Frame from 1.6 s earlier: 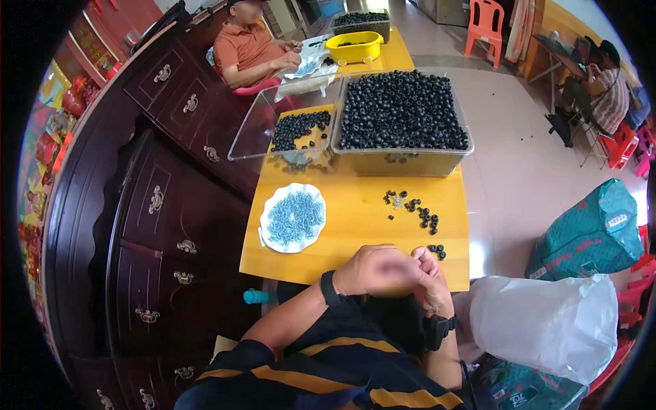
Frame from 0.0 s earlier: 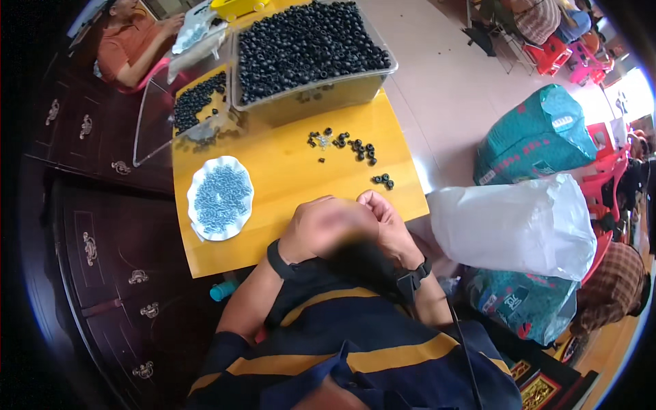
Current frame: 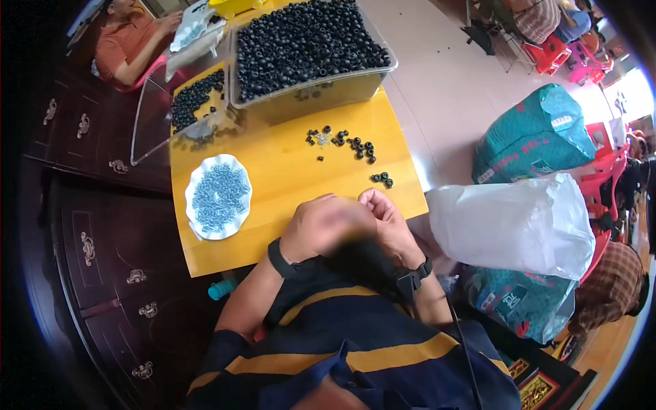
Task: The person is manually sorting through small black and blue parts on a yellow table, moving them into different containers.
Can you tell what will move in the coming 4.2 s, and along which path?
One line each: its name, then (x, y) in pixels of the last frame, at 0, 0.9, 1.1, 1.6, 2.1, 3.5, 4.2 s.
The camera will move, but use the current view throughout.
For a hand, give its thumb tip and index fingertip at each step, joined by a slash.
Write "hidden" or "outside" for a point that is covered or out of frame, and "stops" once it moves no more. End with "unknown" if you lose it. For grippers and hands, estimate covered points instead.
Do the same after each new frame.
round black plastic bead: hidden hidden hidden hidden (347, 148) (345, 198) (345, 197)
left hand: (349, 223)/(352, 212) (320, 163)/(320, 156) (324, 166)/(322, 163) (306, 191)/(302, 189) (313, 185)/(313, 182) (326, 147)/(320, 147) (323, 148)/(323, 146)
right hand: (356, 217)/(360, 208) (389, 195)/(393, 188) (390, 189)/(393, 184) (348, 155)/(349, 150) (342, 151)/(347, 145) (344, 202)/(347, 197) (344, 201)/(346, 196)

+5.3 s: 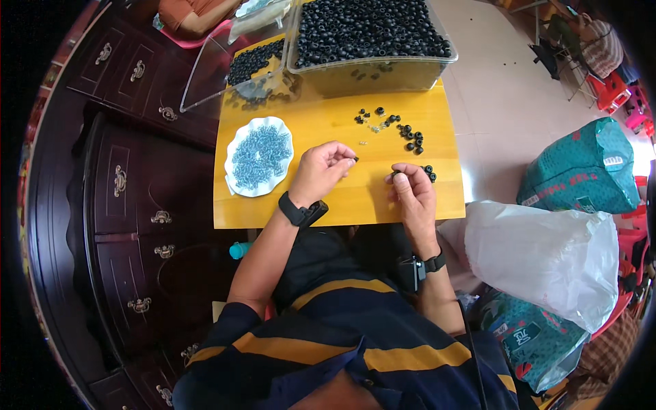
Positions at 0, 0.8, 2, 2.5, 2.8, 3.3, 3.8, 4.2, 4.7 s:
round black plastic bead: (396, 173) (394, 173) hidden (387, 185) (388, 184) (388, 186) (390, 187) (389, 186) (400, 177)
left hand: (351, 162)/(352, 158) (355, 169)/(356, 160) (379, 181)/(381, 177) (381, 183)/(382, 178) (384, 183)/(385, 179) (382, 183)/(382, 179) (384, 189)/(383, 182) (385, 192)/(384, 182) (352, 157)/(354, 145)
right hand: (399, 175)/(393, 169) (398, 176)/(394, 168) (387, 188)/(386, 178) (391, 188)/(387, 178) (392, 188)/(388, 179) (392, 189)/(390, 180) (393, 189)/(391, 180) (394, 187)/(390, 179) (408, 179)/(399, 167)

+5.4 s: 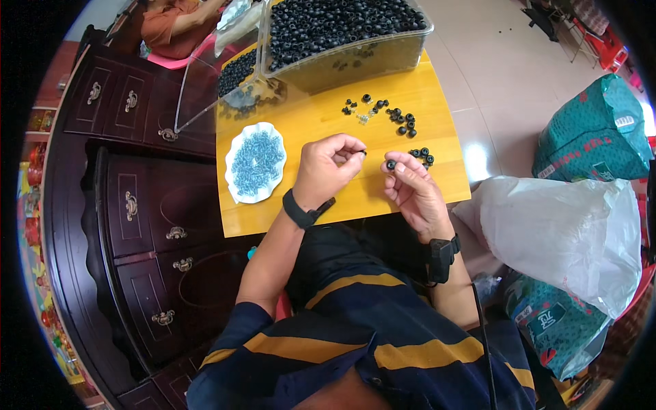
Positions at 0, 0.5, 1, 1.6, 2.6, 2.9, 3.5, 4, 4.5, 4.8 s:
round black plastic bead: (391, 164) (389, 166) (387, 171) (379, 183) (373, 184) (371, 184) (382, 171) (389, 162) (410, 170) (410, 170)
small black plastic plug: (364, 153) (383, 165) (381, 170) hidden hidden hidden hidden hidden hidden hidden
left hand: (359, 157)/(362, 152) (380, 168)/(382, 161) (378, 173)/(379, 166) (371, 193)/(377, 170) (369, 194)/(372, 186) (368, 192)/(374, 180) (375, 189)/(380, 176) (384, 169)/(388, 162) (388, 177)/(388, 164) (385, 169)/(380, 162)
right hand: (399, 165)/(390, 154) (398, 166)/(391, 159) (393, 170)/(389, 166) (386, 177)/(381, 170) (376, 186)/(382, 179) (380, 178)/(384, 175) (382, 179)/(389, 174) (338, 390)/(301, 372) outside (343, 304)/(343, 298)

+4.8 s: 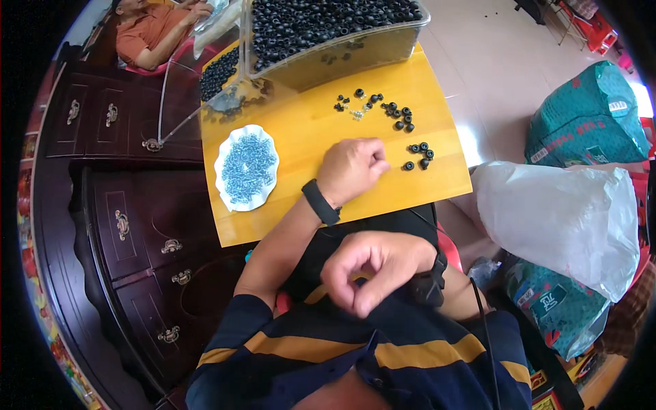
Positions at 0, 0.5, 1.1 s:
left hand: (381, 165)/(376, 159) (353, 125)/(352, 117) (345, 144)/(341, 143)
right hand: (359, 318)/(356, 309) (356, 224)/(354, 225) (375, 146)/(376, 149)

